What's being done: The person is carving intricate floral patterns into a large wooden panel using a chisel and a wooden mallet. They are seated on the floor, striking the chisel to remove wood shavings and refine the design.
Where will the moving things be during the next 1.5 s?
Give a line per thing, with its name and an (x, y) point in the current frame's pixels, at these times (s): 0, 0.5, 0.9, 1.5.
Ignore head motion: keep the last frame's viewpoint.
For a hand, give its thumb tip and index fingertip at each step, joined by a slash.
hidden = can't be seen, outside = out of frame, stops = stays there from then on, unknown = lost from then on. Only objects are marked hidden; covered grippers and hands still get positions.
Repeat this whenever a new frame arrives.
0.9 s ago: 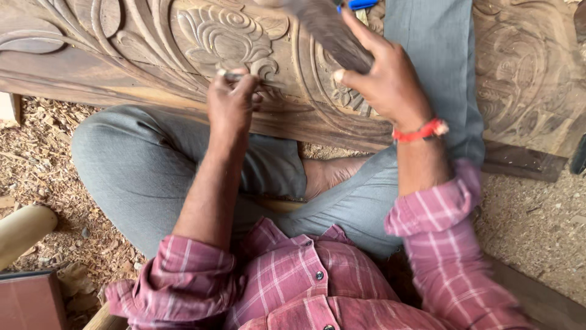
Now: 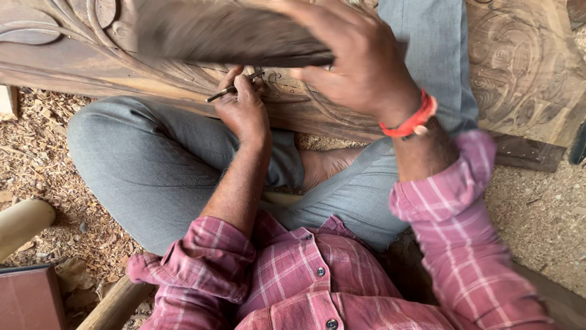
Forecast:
wooden mallet: (236, 35) (203, 79) (214, 71) (170, 56)
left hand: (239, 76)/(240, 65) (245, 73)/(243, 77) (243, 72)/(251, 91) (237, 69)/(237, 62)
right hand: (298, 72)/(290, 8) (247, 36)/(211, 27) (244, 37)/(205, 24) (234, 23)/(182, 12)

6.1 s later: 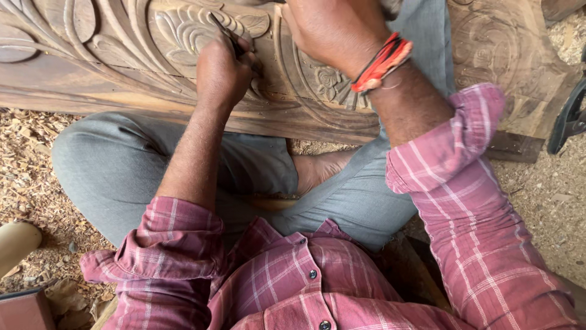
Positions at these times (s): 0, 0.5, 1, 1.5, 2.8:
wooden mallet: hidden (276, 8) (302, 13) (326, 18) (319, 44)
thin metal chisel: (233, 40) (239, 43) (246, 36) (258, 40) (268, 76)
left hand: (246, 56)/(242, 51) (251, 58)/(245, 51) (253, 54)/(250, 50) (261, 51)/(256, 52) (261, 81)/(261, 75)

